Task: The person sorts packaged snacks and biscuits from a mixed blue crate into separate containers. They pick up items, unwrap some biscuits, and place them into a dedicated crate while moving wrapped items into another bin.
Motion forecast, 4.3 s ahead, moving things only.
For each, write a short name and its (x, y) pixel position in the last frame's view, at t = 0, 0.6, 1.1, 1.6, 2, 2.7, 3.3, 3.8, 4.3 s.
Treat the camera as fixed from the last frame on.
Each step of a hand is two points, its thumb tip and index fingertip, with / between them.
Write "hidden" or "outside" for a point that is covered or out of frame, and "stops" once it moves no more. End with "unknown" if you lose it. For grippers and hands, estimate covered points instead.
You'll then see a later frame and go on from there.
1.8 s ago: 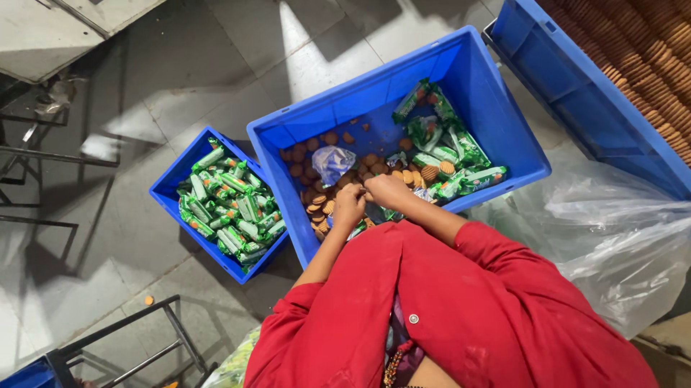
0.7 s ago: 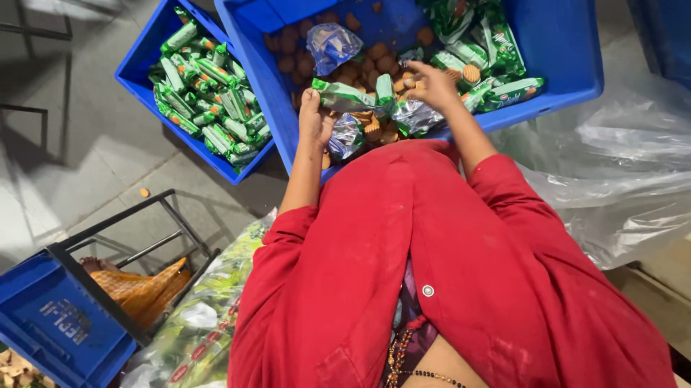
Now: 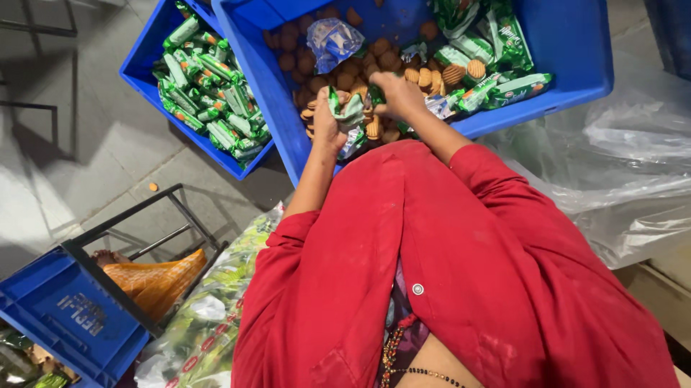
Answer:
green biscuit packet wrapper: (348, 109) (364, 102) (339, 69) (360, 79) (377, 75) (353, 81) (331, 78) (339, 106) (334, 57)
left hand: (330, 90)/(334, 95) (344, 122)/(349, 110) (334, 54)/(338, 47) (296, 64)/(335, 62) (372, 87)/(382, 68) (350, 76)/(359, 63) (320, 58)/(330, 53) (340, 77)/(360, 72) (324, 48)/(335, 36)
right hand: (372, 111)/(371, 83) (404, 85)/(407, 65) (377, 103)/(362, 98) (392, 100)/(376, 67) (388, 50)/(378, 19) (371, 77)/(370, 71) (361, 106)/(359, 105) (368, 93)/(360, 84) (368, 54)/(374, 58)

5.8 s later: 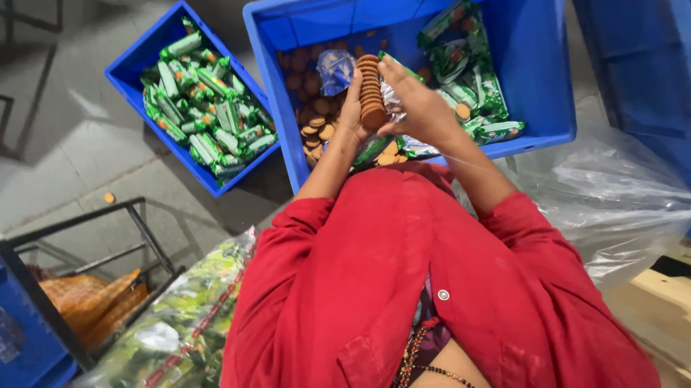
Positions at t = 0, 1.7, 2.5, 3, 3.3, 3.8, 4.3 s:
green biscuit packet wrapper: (393, 99) (381, 147) (388, 162) (386, 167) (369, 159) (363, 161) (363, 161)
stack of round biscuits: (371, 93) outside outside (649, 4) (657, 0) hidden hidden
left hand: (355, 71)/(377, 73) (369, 145)/(358, 136) (383, 164)/(373, 160) (384, 168)/(376, 164) (381, 158)/(369, 150) (387, 167)/(372, 153) (368, 152)/(353, 143)
right hand: (385, 131)/(389, 62) outside (666, 14)/outside (658, 32)/outside (676, 33)/outside outside (460, 118)/(463, 116)

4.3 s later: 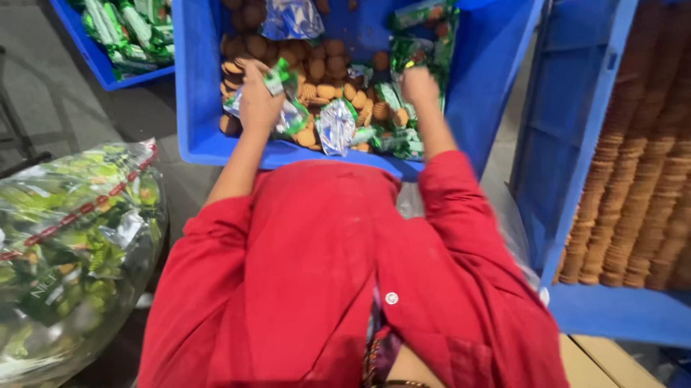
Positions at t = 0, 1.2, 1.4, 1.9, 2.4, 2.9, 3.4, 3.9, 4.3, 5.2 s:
green biscuit packet wrapper: (281, 86) (388, 78) (387, 81) (373, 95) (393, 94) (386, 104) (411, 59) (379, 77) (386, 101) (408, 100)
left hand: (283, 88)/(266, 69) (407, 98)/(400, 69) (403, 93)/(390, 66) (384, 104)/(388, 80) (384, 96)/(393, 77) (373, 99)/(384, 85) (379, 71)/(402, 84) (368, 39)/(390, 38) (391, 58)/(413, 74) (394, 109)/(401, 81)
right hand: (403, 82)/(407, 81) (396, 85)/(409, 84) (398, 91)/(410, 82) (385, 121)/(391, 108) (418, 103)/(417, 90) (404, 108)/(403, 99) (418, 95)/(420, 94) (398, 131)/(393, 113) (392, 86)/(390, 74) (389, 127)/(417, 67)

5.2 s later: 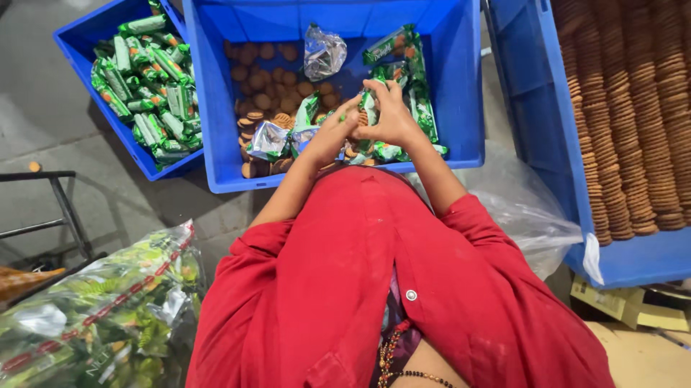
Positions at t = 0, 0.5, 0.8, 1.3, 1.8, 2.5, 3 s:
green biscuit packet wrapper: (368, 109) (357, 100) (356, 111) (336, 79) (343, 78) (359, 109) (370, 130)
stack of round biscuits: (362, 122) (362, 114) (371, 102) (337, 106) (355, 112) (570, 73) (588, 64)
left hand: (358, 117)/(360, 98) (330, 101)/(339, 105) (340, 96)/(351, 103) (320, 71)/(352, 73) (338, 71)/(341, 70) (346, 78)/(361, 85) (357, 103)/(370, 108)
right hand: (358, 134)/(368, 81) (359, 147)/(367, 98) (388, 127)/(372, 86) (340, 138)/(345, 88) (349, 145)/(359, 87) (547, 106)/(585, 41) (584, 86)/(593, 41)

